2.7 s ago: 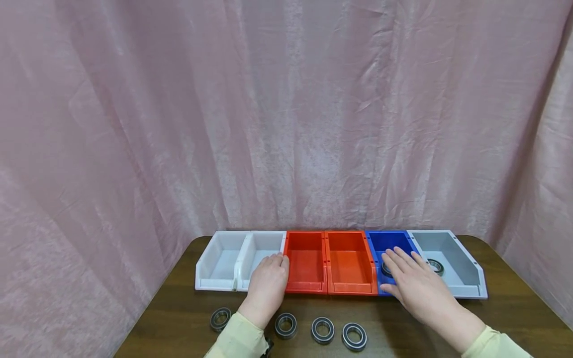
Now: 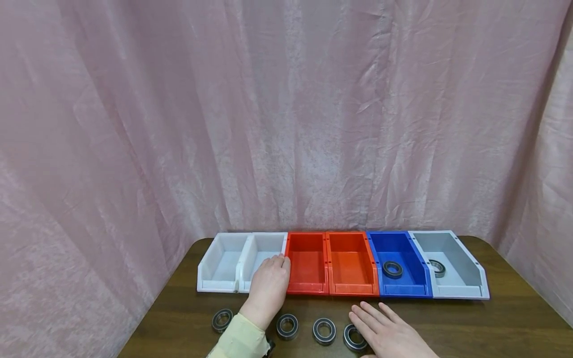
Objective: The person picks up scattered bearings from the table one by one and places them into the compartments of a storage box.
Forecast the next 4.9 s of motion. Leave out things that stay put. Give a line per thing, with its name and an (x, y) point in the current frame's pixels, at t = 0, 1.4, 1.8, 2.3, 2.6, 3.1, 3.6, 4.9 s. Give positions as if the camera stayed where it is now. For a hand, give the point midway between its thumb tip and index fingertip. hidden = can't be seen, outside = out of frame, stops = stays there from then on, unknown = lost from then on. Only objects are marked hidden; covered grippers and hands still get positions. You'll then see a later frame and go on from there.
metal ball bearing: (355, 337) (355, 337) (355, 337) (355, 338) (355, 338) (355, 338) (355, 338) (356, 324)
right hand: (347, 338) (346, 340) (347, 338) (347, 338) (348, 338) (347, 337) (348, 338) (348, 323)

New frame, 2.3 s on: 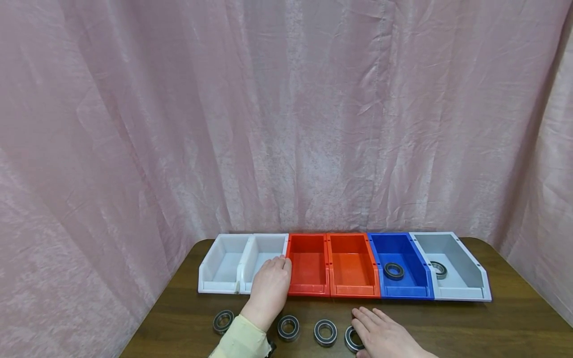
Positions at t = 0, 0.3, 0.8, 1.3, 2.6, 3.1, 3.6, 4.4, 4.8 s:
metal ball bearing: (356, 339) (356, 340) (356, 340) (356, 340) (357, 325) (361, 299) (360, 281) (354, 263) (352, 257)
right hand: (348, 340) (349, 340) (348, 339) (349, 340) (350, 325) (354, 301) (355, 280) (350, 263) (349, 258)

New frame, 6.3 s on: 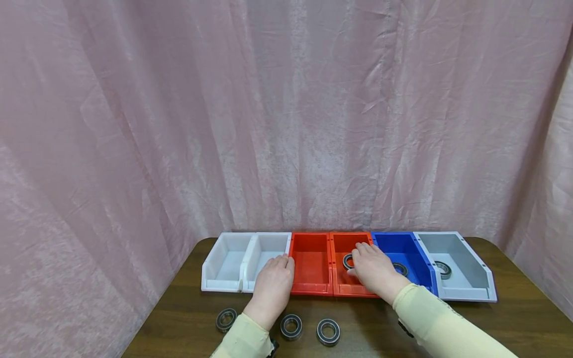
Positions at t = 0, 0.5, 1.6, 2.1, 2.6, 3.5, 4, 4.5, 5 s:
right hand: (348, 263) (346, 265) (347, 270) (346, 271) (348, 273) (349, 278) (349, 276) (344, 265) (347, 264)

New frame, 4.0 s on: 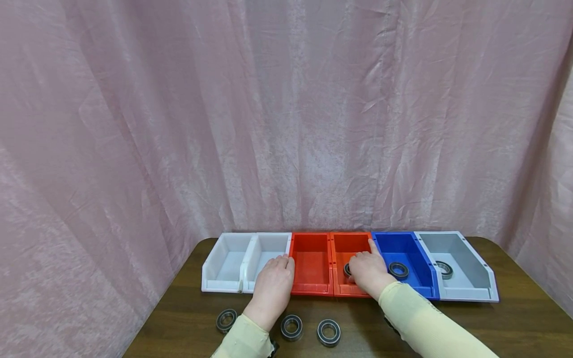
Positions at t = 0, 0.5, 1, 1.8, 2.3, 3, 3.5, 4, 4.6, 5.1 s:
right hand: (350, 276) (345, 265) (347, 264) (356, 272) (362, 278) (366, 273) (367, 276) stops

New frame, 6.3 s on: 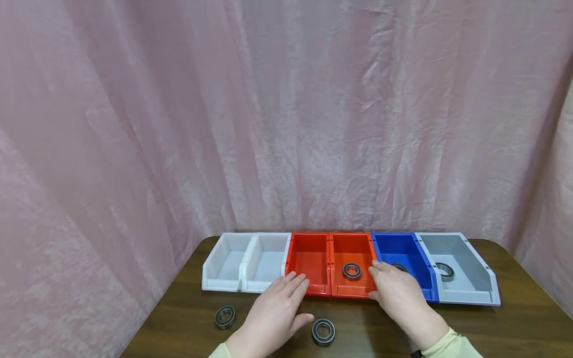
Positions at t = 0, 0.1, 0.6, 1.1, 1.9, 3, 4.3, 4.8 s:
left hand: (308, 297) (311, 303) (321, 324) (324, 330) (325, 333) stops

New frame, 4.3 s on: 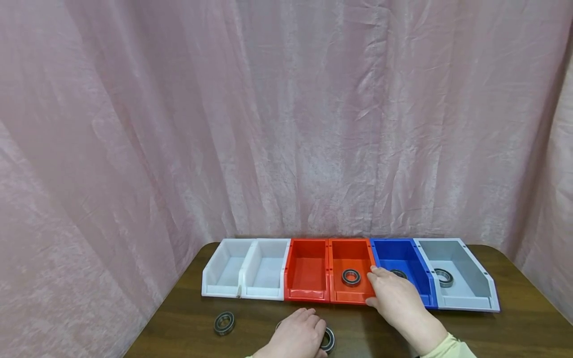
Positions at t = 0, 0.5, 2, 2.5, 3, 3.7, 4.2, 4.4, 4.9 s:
metal ball bearing: (323, 339) (323, 340) (313, 287) (308, 271) (306, 264) (308, 262) (310, 266) stops
left hand: (322, 341) (324, 340) (310, 286) (307, 271) (304, 264) (305, 265) (306, 268) stops

